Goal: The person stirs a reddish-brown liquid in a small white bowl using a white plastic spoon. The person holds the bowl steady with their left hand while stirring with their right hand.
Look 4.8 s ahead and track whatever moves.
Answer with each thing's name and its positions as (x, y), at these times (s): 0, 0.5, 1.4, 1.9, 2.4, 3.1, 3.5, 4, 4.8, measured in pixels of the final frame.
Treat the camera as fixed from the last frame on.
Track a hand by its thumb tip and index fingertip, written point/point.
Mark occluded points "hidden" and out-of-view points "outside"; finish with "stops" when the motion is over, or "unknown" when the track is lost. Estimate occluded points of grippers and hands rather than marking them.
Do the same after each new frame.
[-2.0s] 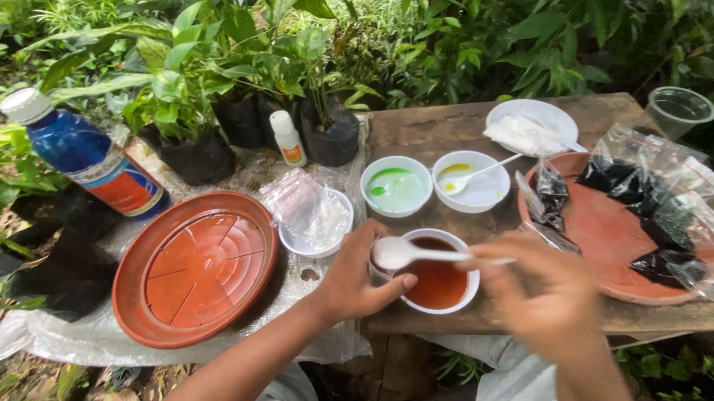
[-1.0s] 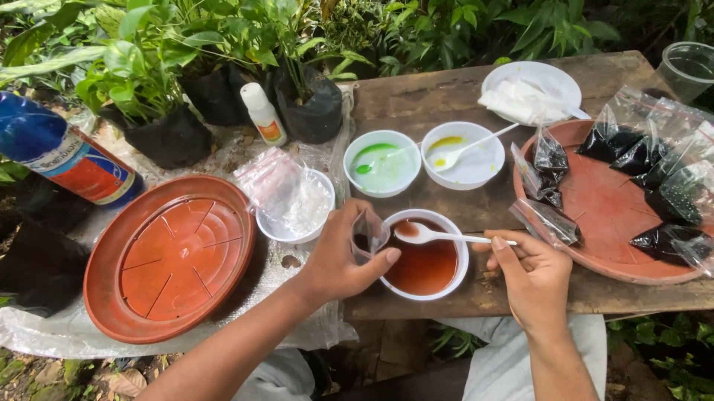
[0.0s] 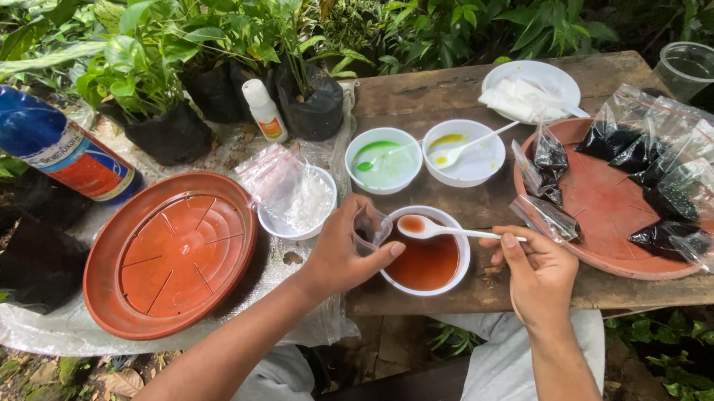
white plastic spoon: (453, 231) (470, 222) (425, 230) (450, 244) (445, 240) (448, 235) (448, 234) (464, 225) (426, 241)
right hand: (503, 233)/(495, 230) (537, 233)/(526, 226) (483, 244)/(473, 234) (500, 235)/(490, 233) (491, 236)/(482, 231) (493, 235)/(483, 230) (498, 236)/(487, 231) (519, 234)/(512, 226) (478, 268)/(466, 256)

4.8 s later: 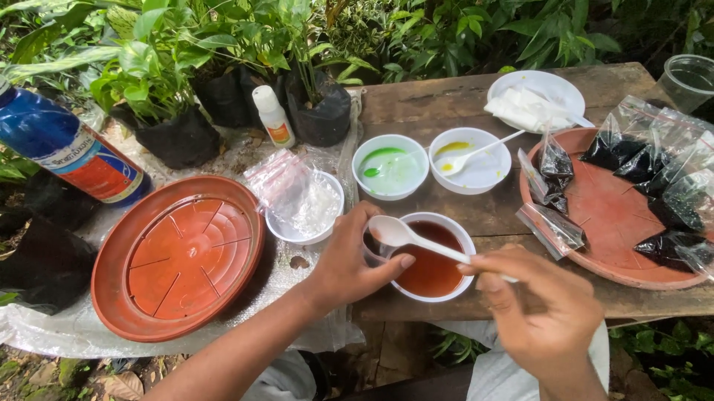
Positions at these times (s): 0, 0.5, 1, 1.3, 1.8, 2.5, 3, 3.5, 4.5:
white plastic spoon: (435, 247) (458, 249) (454, 243) (457, 245) (468, 238) (440, 252) (434, 247) (453, 247) (458, 238)
right hand: (487, 274)/(475, 263) (508, 247)/(500, 242) (501, 245)/(490, 241) (505, 247)/(494, 241) (520, 247)/(512, 239) (492, 278)/(483, 265) (492, 271)/(481, 258) (505, 243)/(496, 237) (507, 239)/(497, 233)

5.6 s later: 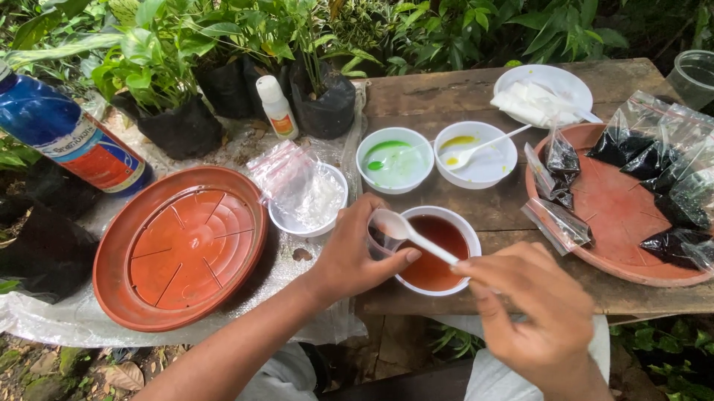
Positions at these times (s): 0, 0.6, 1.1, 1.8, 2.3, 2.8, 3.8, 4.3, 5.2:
white plastic spoon: (430, 246) (473, 229) (456, 242) (462, 236) (480, 226) (439, 245) (459, 244) (478, 232) (446, 246)
left hand: (419, 253)/(389, 225) (407, 244)/(385, 224) (407, 243)/(389, 223) (410, 246)/(388, 224) (413, 249)/(390, 222) (416, 257)/(389, 223) stops
right hand: (469, 279)/(459, 270) (530, 231)/(519, 228) (503, 239)/(491, 235) (514, 239)/(502, 233) (546, 236)/(532, 230) (490, 272)/(477, 263) (508, 241)/(498, 237) (533, 238)/(523, 232) (504, 272)/(495, 255)

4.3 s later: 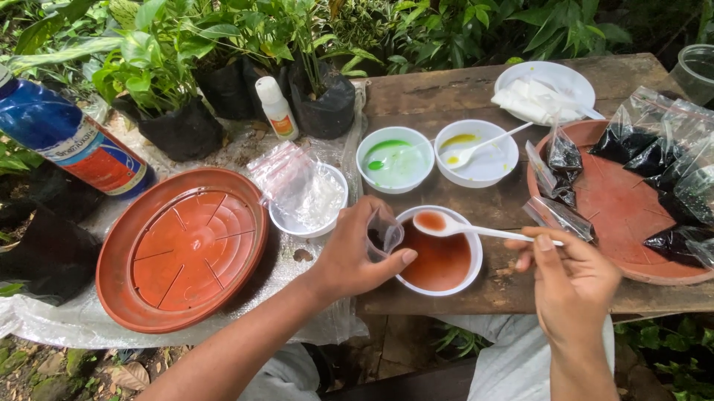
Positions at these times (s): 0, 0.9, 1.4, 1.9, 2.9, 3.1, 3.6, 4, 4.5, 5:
white plastic spoon: (480, 231) (447, 246) (463, 245) (473, 234) (429, 246) (465, 232) (462, 247) (469, 237) (475, 233) (432, 246)
right hand: (535, 236)/(525, 230) (505, 272)/(497, 255) (511, 246)/(503, 237) (522, 243)/(515, 232) (483, 275)/(473, 260) (527, 251)/(516, 236) (507, 248)/(496, 241) (520, 243)/(512, 233) (545, 245)/(532, 232) (489, 274)/(476, 261)

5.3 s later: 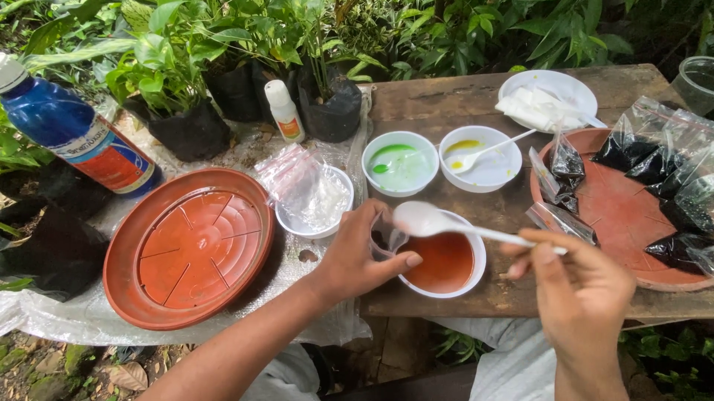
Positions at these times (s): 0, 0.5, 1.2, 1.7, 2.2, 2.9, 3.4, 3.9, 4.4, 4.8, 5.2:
white plastic spoon: (469, 229) (461, 245) (462, 238) (463, 238) (463, 236) (472, 232) (463, 235) (446, 247) (471, 239) (461, 242) (461, 239)
right hand: (532, 247)/(521, 238) (514, 243)/(504, 237) (507, 240)/(498, 233) (511, 242)/(502, 234) (511, 240)/(500, 234) (522, 241)/(514, 233) (528, 252)/(519, 240) (502, 277)/(492, 263) (526, 243)/(516, 238) (509, 243)/(499, 238) (509, 243)/(498, 239)

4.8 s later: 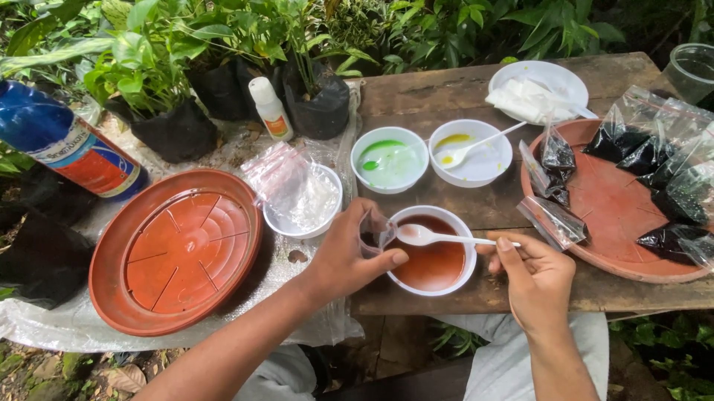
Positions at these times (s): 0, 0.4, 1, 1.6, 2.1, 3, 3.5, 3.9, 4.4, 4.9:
white plastic spoon: (452, 238) (452, 235) (472, 227) (442, 239) (445, 231) (450, 247) (448, 237) (453, 233) (462, 223) (432, 240)
right hand: (499, 238)/(490, 233) (499, 238)/(489, 234) (534, 238)/(525, 231) (500, 262)/(491, 247) (508, 254)/(499, 240) (494, 239)/(482, 237) (494, 237)/(483, 231) (503, 235)/(492, 230) (526, 234)/(515, 228) (483, 265)/(474, 253)

